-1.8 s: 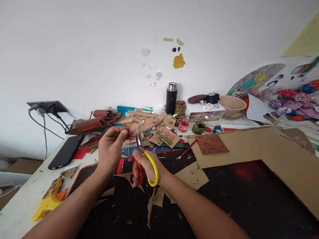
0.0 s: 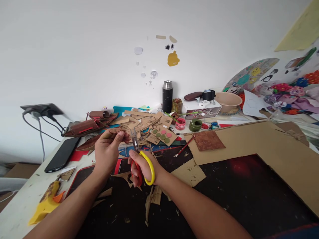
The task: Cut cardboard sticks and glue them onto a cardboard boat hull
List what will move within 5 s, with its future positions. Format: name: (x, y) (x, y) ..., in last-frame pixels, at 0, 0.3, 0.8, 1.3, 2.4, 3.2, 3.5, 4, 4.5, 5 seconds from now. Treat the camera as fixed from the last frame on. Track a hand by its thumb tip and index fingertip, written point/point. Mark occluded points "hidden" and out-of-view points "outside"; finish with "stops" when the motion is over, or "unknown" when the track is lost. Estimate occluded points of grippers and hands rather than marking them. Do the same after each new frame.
scissors with red and yellow handles: (139, 157) (139, 158) (148, 147) (160, 137) (163, 136) (163, 135) (164, 135) (163, 134) (163, 135) (161, 136)
left hand: (124, 131)/(123, 135) (121, 130)/(120, 134) (125, 132)/(120, 136) (145, 154)/(143, 160) (151, 160)/(155, 159) (151, 160)/(153, 158) (148, 155)/(150, 157) (150, 166)/(150, 158) (147, 159)/(144, 161) (144, 161)/(146, 159)
right hand: (128, 148)/(128, 163) (127, 149)/(128, 164) (142, 136)/(137, 150) (154, 126)/(149, 138) (157, 124)/(152, 136) (156, 124)/(150, 136) (157, 122)/(151, 136) (157, 121)/(152, 135) (157, 121)/(151, 135) (153, 124)/(149, 137)

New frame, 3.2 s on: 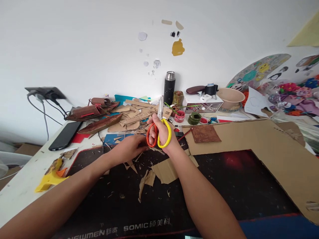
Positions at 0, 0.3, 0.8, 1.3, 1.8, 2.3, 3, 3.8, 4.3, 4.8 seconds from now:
scissors with red and yellow handles: (160, 122) (161, 122) (161, 122) (160, 122) (158, 123) (159, 123) (158, 124) (156, 126) (155, 126) (153, 127)
left hand: (148, 147)/(149, 146) (144, 141)/(147, 144) (146, 152)/(147, 145) (143, 145)/(141, 147) (141, 147)/(143, 146) (146, 144)/(149, 146) (144, 144)/(148, 148) (139, 143)/(143, 145) (135, 150)/(140, 154) (137, 152)/(143, 156)
right hand: (154, 110)/(148, 123) (156, 109)/(149, 123) (155, 108)/(149, 122) (156, 108)/(149, 122) (152, 110)/(147, 124) (153, 108)/(147, 123) (151, 110)/(146, 123) (147, 112)/(144, 125) (146, 112)/(143, 126) (144, 115)/(143, 128)

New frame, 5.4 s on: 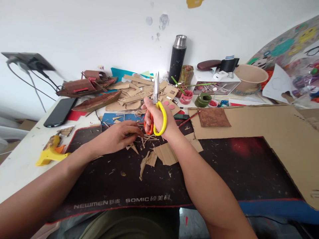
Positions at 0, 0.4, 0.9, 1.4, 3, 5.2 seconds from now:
scissors with red and yellow handles: (156, 106) (155, 106) (154, 108) (154, 109) (146, 122) (139, 130)
left hand: (137, 134)/(144, 139) (138, 136)/(143, 142) (142, 143)/(144, 140) (141, 138)/(142, 139) (84, 97)/(84, 84) (115, 85)/(116, 82)
right hand: (143, 90)/(141, 108) (142, 92)/(141, 110) (139, 94)/(141, 111) (138, 97)/(140, 112) (130, 117)/(135, 124) (127, 128)/(132, 126)

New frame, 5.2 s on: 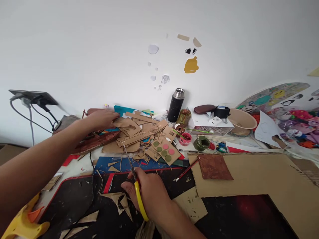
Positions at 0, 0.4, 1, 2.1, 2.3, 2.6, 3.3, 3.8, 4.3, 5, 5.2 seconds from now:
scissors with red and yellow handles: (136, 184) (146, 176) (155, 168) (153, 168) (139, 179) (144, 187) (189, 206) (197, 211) (197, 213) (202, 209) (202, 209)
right hand: (124, 184)/(129, 177) (129, 174)/(133, 174) (140, 160)/(141, 166) (140, 158)/(139, 162) (120, 178)/(130, 179) (124, 190)/(131, 190) (181, 208)/(181, 194) (203, 220)/(199, 202) (194, 210)/(191, 199) (132, 172)/(136, 176) (125, 171)/(132, 175)

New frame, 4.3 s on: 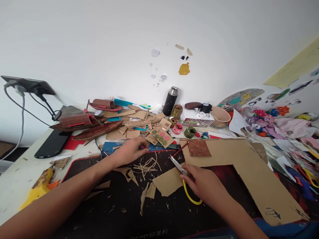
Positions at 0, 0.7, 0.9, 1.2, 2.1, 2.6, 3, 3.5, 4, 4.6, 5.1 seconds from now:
brown cardboard boat hull: (98, 131) (98, 131) (98, 131) (98, 131) (104, 126) (103, 126) (99, 126) (105, 120) (122, 144) (123, 146) (124, 146)
thin cardboard stick: hidden (140, 147) (139, 145) (140, 146) (142, 143) (143, 144) (143, 144) (143, 144) (150, 138) (147, 140) (145, 142)
left hand: (148, 149)/(147, 150) (142, 142)/(138, 143) (140, 141)/(135, 143) (141, 144)/(135, 147) (115, 128)/(113, 127) (115, 128)/(115, 127) (114, 126)/(112, 126) (115, 118)/(108, 117) (132, 150)/(135, 150) (126, 143)/(125, 143) (119, 141)/(120, 143)
right hand: (184, 175)/(182, 170) (140, 148)/(142, 152) (134, 147)/(138, 152) (141, 145)/(142, 151) (146, 144)/(145, 149) (147, 144)/(146, 149) (146, 144)/(145, 149) (147, 144)/(146, 149) (153, 139)/(152, 145) (150, 141)/(150, 147) (148, 142)/(148, 148)

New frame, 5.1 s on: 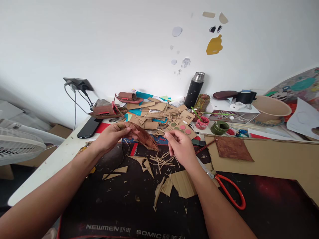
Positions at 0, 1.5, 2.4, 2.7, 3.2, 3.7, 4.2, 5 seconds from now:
brown cardboard boat hull: (142, 136) (144, 136) (145, 135) (142, 133) (142, 130) (146, 132) (147, 130) (143, 130)
thin cardboard stick: (161, 131) (158, 134) (157, 135) (161, 133) (151, 142) stops
left hand: (135, 128)/(137, 131) (152, 147)/(156, 150) (152, 144)/(154, 147) (150, 136)/(148, 138) (152, 134)/(149, 136) (156, 136)/(156, 137) (150, 134)/(151, 134) (148, 143)/(149, 144)
right hand: (164, 132)/(165, 139) (161, 135)/(161, 140) (161, 136)/(160, 141) (163, 134)/(163, 140) (155, 144)/(156, 149) (154, 147)/(156, 150) (154, 147)/(156, 151) (155, 145)/(155, 148)

